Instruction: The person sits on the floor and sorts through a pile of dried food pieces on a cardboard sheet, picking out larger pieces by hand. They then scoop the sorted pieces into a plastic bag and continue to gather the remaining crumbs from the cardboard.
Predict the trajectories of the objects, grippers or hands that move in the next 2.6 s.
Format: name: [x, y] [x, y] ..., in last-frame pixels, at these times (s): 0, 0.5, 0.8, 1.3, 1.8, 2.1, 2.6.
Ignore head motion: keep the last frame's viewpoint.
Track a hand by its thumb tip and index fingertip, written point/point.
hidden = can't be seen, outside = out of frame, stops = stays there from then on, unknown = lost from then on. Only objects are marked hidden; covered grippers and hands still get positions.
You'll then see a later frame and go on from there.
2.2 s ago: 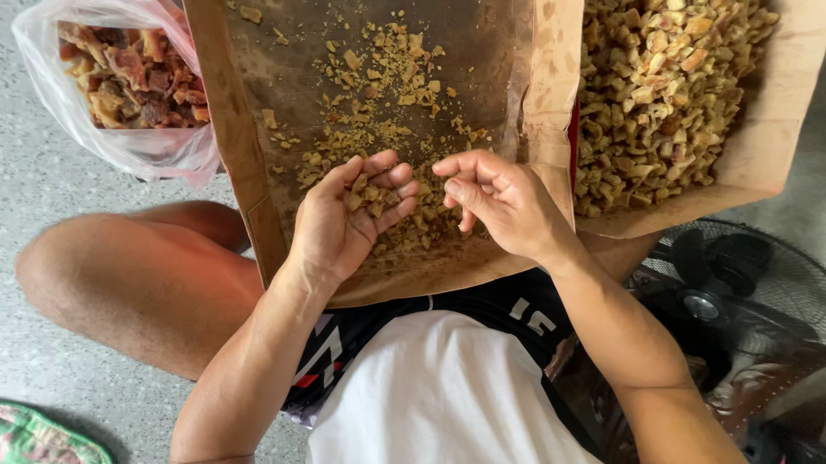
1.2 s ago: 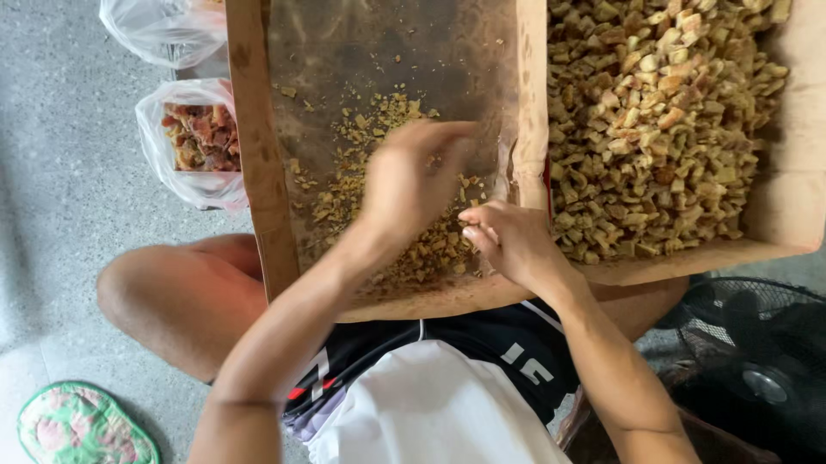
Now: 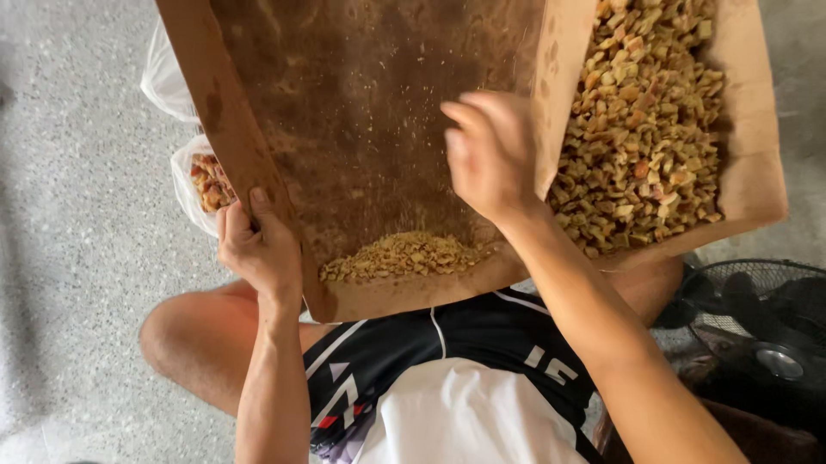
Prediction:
stained cardboard tray with crumbs: [381, 103] [394, 117] [398, 169] [408, 184] [410, 188] [411, 193] [414, 194]
left hand: [255, 193]/[261, 200] [260, 166]/[256, 180] [281, 195]/[267, 176] [284, 205]/[264, 176] [284, 201]/[282, 186] [287, 202]/[289, 201] [268, 203]/[274, 205]
right hand: [452, 131]/[455, 107] [436, 131]/[434, 115] [487, 268]/[484, 238] [476, 276]/[480, 256] [424, 300]/[398, 306] [398, 256]/[398, 250] [439, 229]/[443, 228]

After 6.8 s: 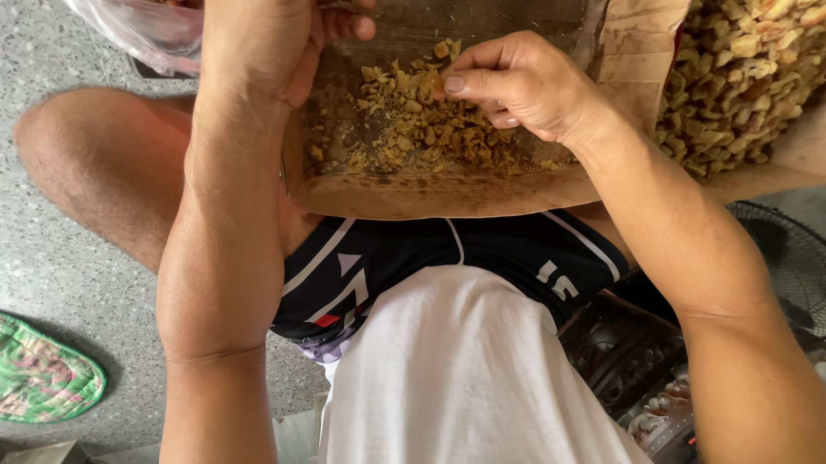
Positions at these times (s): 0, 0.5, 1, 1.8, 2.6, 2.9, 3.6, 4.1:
small reddish-brown dried food piece: [436, 86] [494, 102] [483, 93] [463, 38] hidden hidden hidden hidden
right hand: [452, 83]/[443, 90] [506, 101]/[503, 106] [491, 94]/[504, 103] [468, 47]/[477, 72] [670, 79]/[647, 71] [467, 117]/[465, 101] [524, 119]/[518, 116] [502, 120]/[498, 88]

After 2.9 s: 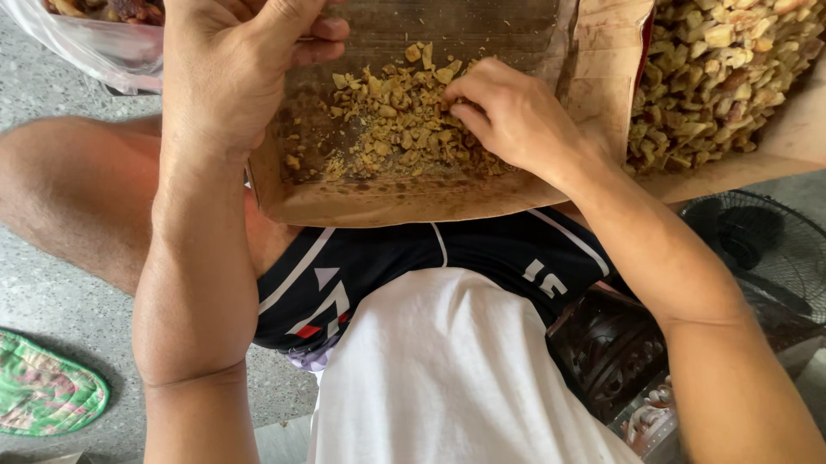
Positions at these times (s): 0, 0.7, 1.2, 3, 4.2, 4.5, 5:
small tan dried food piece: hidden hidden hidden hidden hidden [505, 112] [555, 110]
right hand: [452, 115]/[451, 99] [510, 116]/[504, 113] [488, 117]/[483, 85] [517, 2]/[542, 35] [468, 168]/[465, 144] [517, 114]/[519, 113] [560, 93]/[554, 127]

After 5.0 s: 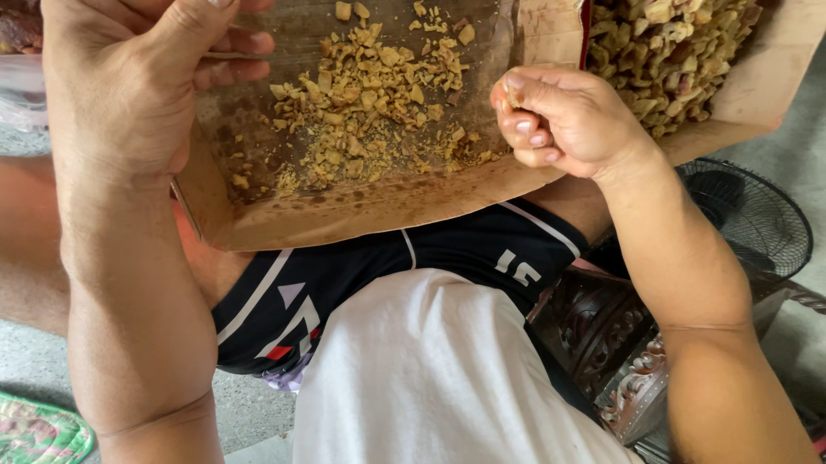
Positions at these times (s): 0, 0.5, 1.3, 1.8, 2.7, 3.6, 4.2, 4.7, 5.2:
small yellow dried food piece: hidden hidden [446, 84] [501, 146] hidden hidden hidden hidden hidden
left hand: outside outside outside outside outside outside outside [216, 7]/[228, 9] [216, 14]/[230, 11]
right hand: [514, 79]/[512, 114] [463, 129]/[469, 109] [458, 89]/[465, 79] [501, 140]/[507, 137] [477, 69]/[467, 60] [506, 137]/[487, 135] outside outside [445, 127]/[450, 100]

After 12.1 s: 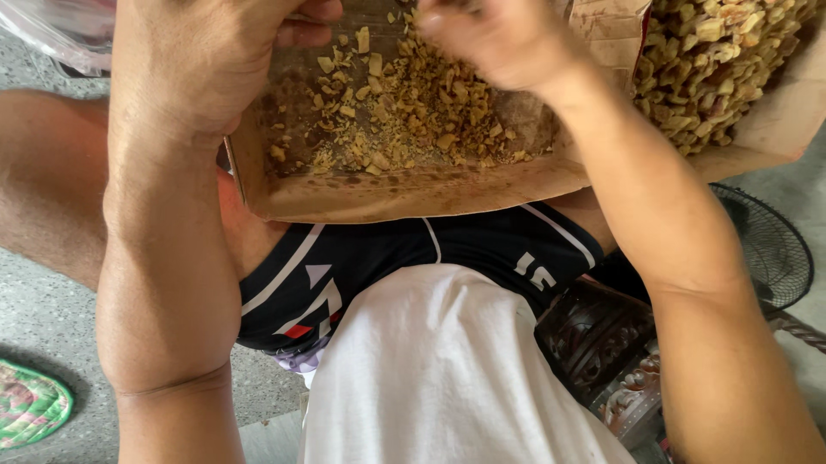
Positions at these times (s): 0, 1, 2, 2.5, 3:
small yellow dried food piece: hidden hidden [450, 91] [518, 120] hidden
right hand: [445, 22]/[440, 38] [477, 158]/[462, 148] [457, 99]/[449, 100] [536, 119]/[505, 126] [448, 163]/[434, 125]

